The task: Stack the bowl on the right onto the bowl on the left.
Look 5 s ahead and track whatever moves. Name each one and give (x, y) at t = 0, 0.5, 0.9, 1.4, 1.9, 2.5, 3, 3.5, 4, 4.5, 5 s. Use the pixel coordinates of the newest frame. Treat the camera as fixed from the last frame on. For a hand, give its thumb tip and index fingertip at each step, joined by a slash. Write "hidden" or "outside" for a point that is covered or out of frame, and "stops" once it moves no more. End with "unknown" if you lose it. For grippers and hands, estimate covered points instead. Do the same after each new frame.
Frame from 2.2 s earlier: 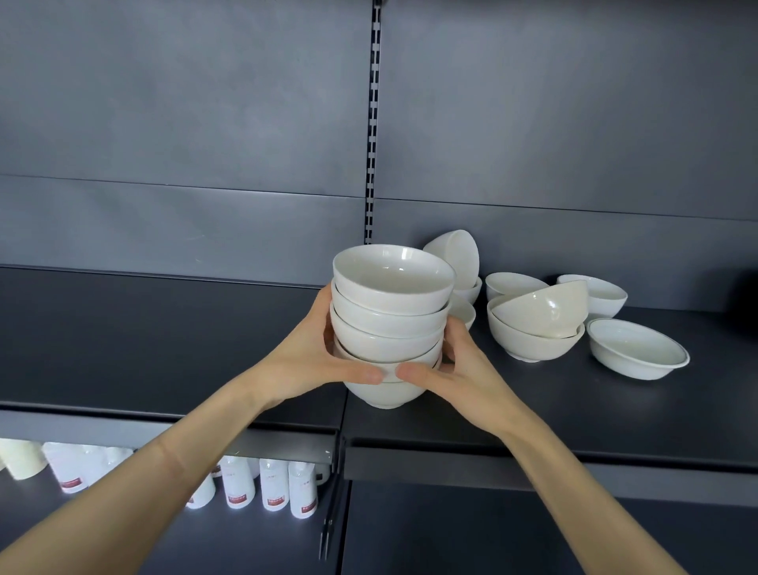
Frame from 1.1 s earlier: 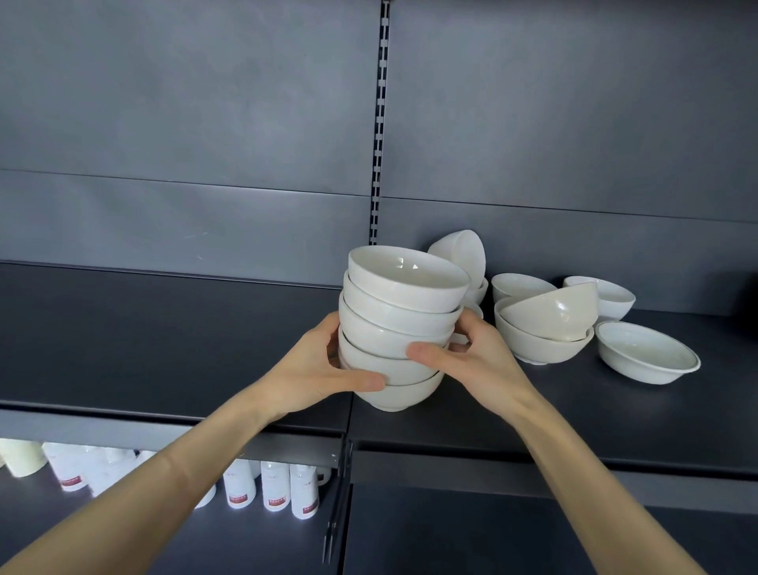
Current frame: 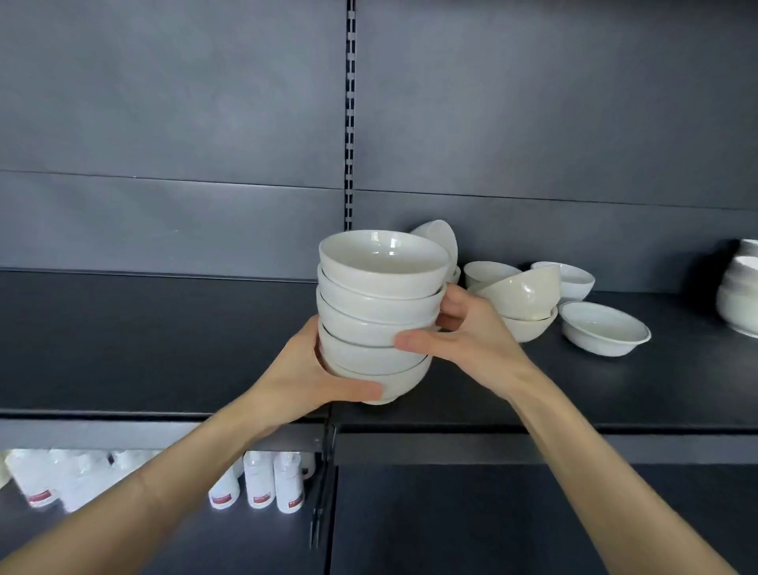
stack of large white bowls: (379, 317) (575, 320) (757, 329) (744, 315) (705, 301) (714, 300) (713, 308) stops
left hand: (378, 395)/(374, 320) (599, 414)/(603, 334) outside outside outside/(713, 294) (750, 346)/(708, 337) (730, 296)/(695, 271) (539, 279)/(514, 239) (431, 269)/(418, 241) (379, 263)/(369, 249) (360, 280)/(357, 280)
right hand: (395, 342)/(403, 291) (655, 363)/(623, 299) outside outside outside/(757, 279) outside outside (610, 288)/(598, 255) (519, 273)/(520, 252) (441, 267)/(445, 245) (405, 273)/(414, 256)

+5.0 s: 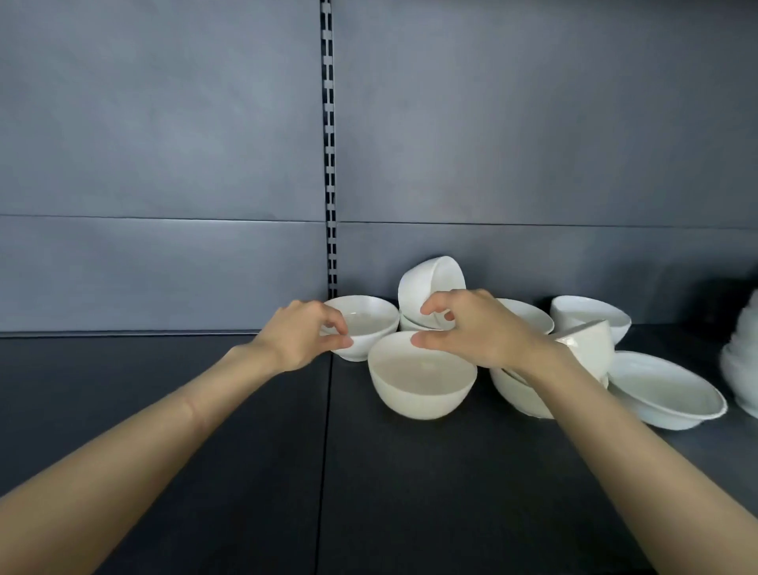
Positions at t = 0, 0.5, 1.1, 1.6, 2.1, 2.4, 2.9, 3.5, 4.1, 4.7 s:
large white bowl: (361, 325) (330, 297) (614, 279) outside outside outside outside outside outside outside
left hand: (349, 338)/(346, 336) (308, 306)/(307, 308) (562, 290)/(561, 289) outside outside outside outside outside outside outside
right hand: (409, 334)/(418, 306) (391, 324)/(409, 292) (666, 311)/(663, 253) outside outside outside outside outside outside outside

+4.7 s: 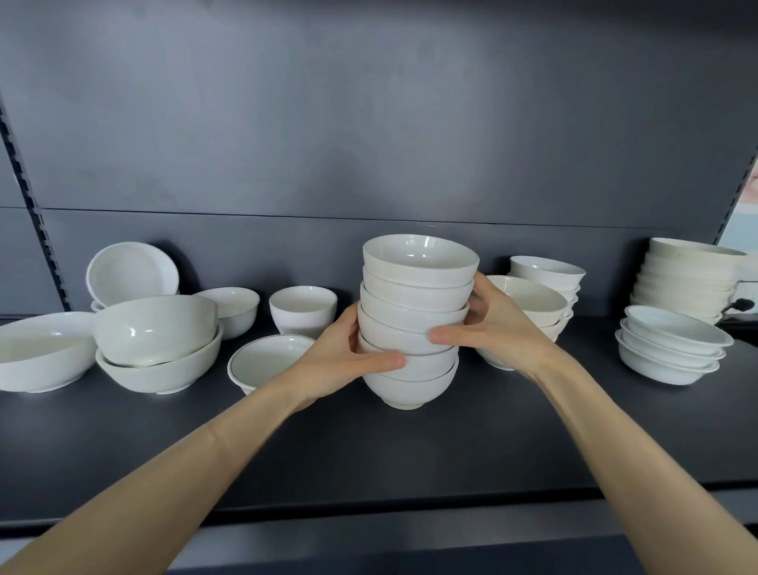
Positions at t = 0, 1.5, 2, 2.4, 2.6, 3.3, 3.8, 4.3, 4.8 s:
cream bowl: (160, 371) (160, 371) (160, 371) (160, 371) (160, 371) (160, 371) (160, 371) (172, 367) (176, 371)
left hand: (402, 362)/(389, 306) (405, 363)/(385, 310) (412, 362)/(388, 328) (348, 313)/(338, 293) (271, 279)/(271, 244) outside/(9, 263) (48, 373)/(59, 344) (109, 390)/(133, 346) (120, 390)/(145, 346)
right hand: (429, 340)/(437, 268) (438, 285)/(442, 260) (432, 283)/(439, 264) (416, 268)/(422, 243) (342, 246)/(354, 214) (75, 299)/(132, 259) (108, 321)/(134, 315) (142, 337)/(159, 333) (131, 360)/(156, 347)

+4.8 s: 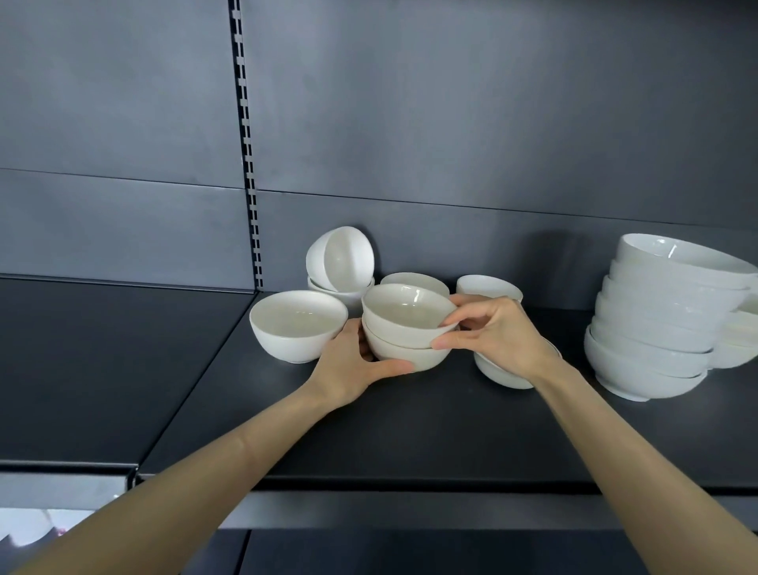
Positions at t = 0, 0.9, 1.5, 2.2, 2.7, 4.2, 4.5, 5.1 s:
cream bowl: (409, 314) (412, 324) (393, 340) (391, 342) (390, 345) (389, 361) (428, 344) outside
cream bowl: (407, 351) (410, 360) (391, 380) (387, 384) (387, 383) (386, 390) (423, 378) (754, 456)
cream bowl: (297, 325) (297, 325) (297, 325) (296, 328) (370, 271) (390, 334) (434, 313) outside
left hand: (415, 368)/(385, 327) (402, 373)/(385, 334) (365, 394)/(354, 359) (299, 352)/(274, 333) (350, 308)/(325, 288) (379, 388)/(370, 312) (423, 370)/(411, 288) outside
right hand: (428, 342)/(436, 331) (442, 358)/(442, 343) (404, 397)/(427, 310) (399, 411)/(417, 339) (394, 409)/(417, 340) (398, 420)/(416, 358) (440, 409)/(461, 345) outside

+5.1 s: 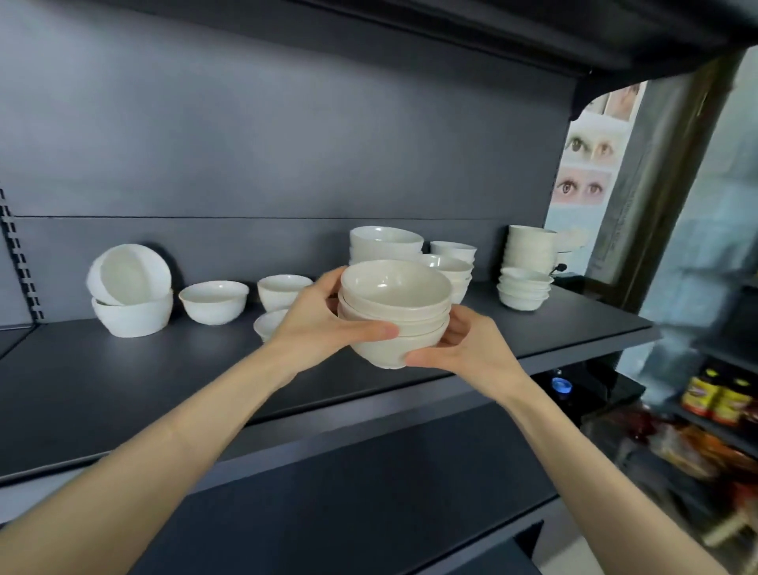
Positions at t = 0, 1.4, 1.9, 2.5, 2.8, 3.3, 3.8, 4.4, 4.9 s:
cream bowl: (394, 318) (502, 228) (472, 242) (468, 251) (469, 252) (467, 254) (461, 251) (441, 251) (444, 250)
cream bowl: (393, 347) (498, 245) (469, 257) (465, 263) (465, 263) (464, 264) (457, 262) (438, 261) (441, 260)
cream bowl: (396, 290) (499, 213) (470, 229) (467, 238) (467, 238) (466, 239) (461, 237) (442, 237) (446, 237)
short stack of cream bowls: (451, 276) (451, 276) (451, 276) (451, 276) (451, 276) (456, 289) (450, 287) (434, 286) (439, 285)
left hand: (398, 337)/(376, 271) (509, 235)/(466, 202) (481, 247)/(432, 221) (464, 259)/(435, 238) (479, 255)/(423, 237) (468, 263)/(433, 238) (466, 257)/(436, 241) (444, 255)/(413, 245) (445, 258)/(410, 253)
right hand: (405, 364)/(417, 317) (496, 253)/(486, 226) (469, 265)/(457, 243) (467, 271)/(455, 250) (465, 272)/(456, 248) (467, 285)/(460, 264) (457, 292)/(447, 272) (442, 291)/(430, 269) (447, 289)/(442, 280)

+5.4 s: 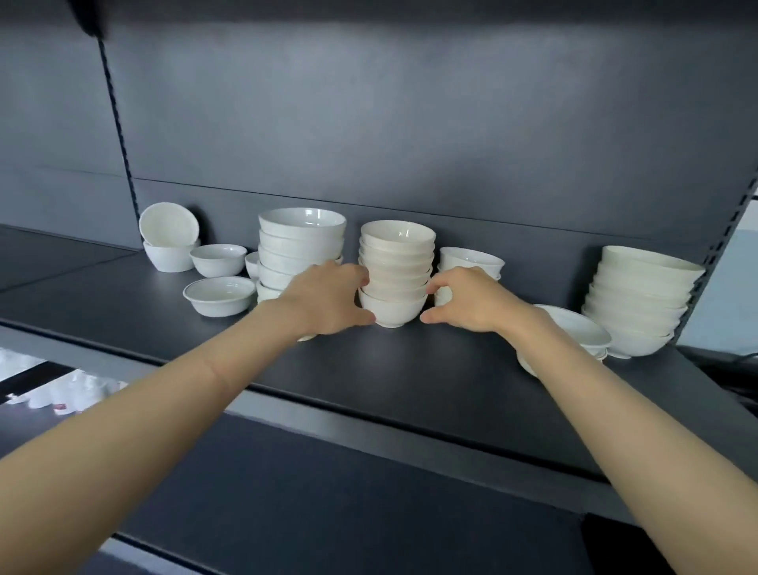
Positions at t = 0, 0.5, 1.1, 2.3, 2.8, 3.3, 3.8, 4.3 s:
shallow white rimmed dish: (219, 295) (219, 295) (219, 295) (214, 292) (151, 263) (282, 311) (529, 354) (578, 304)
left hand: (375, 314)/(367, 283) (170, 279)/(164, 237) (68, 265)/(79, 227) (156, 309)/(187, 285) (131, 294)/(161, 262) (226, 348)/(276, 299) (494, 391)/(512, 343) (563, 330)/(556, 293)
right hand: (420, 313)/(422, 292) (254, 283)/(268, 244) (138, 277)/(168, 263) (170, 289)/(235, 264) (81, 259)/(176, 231) (162, 303)/(311, 262) (508, 355)/(581, 310) (574, 312)/(617, 274)

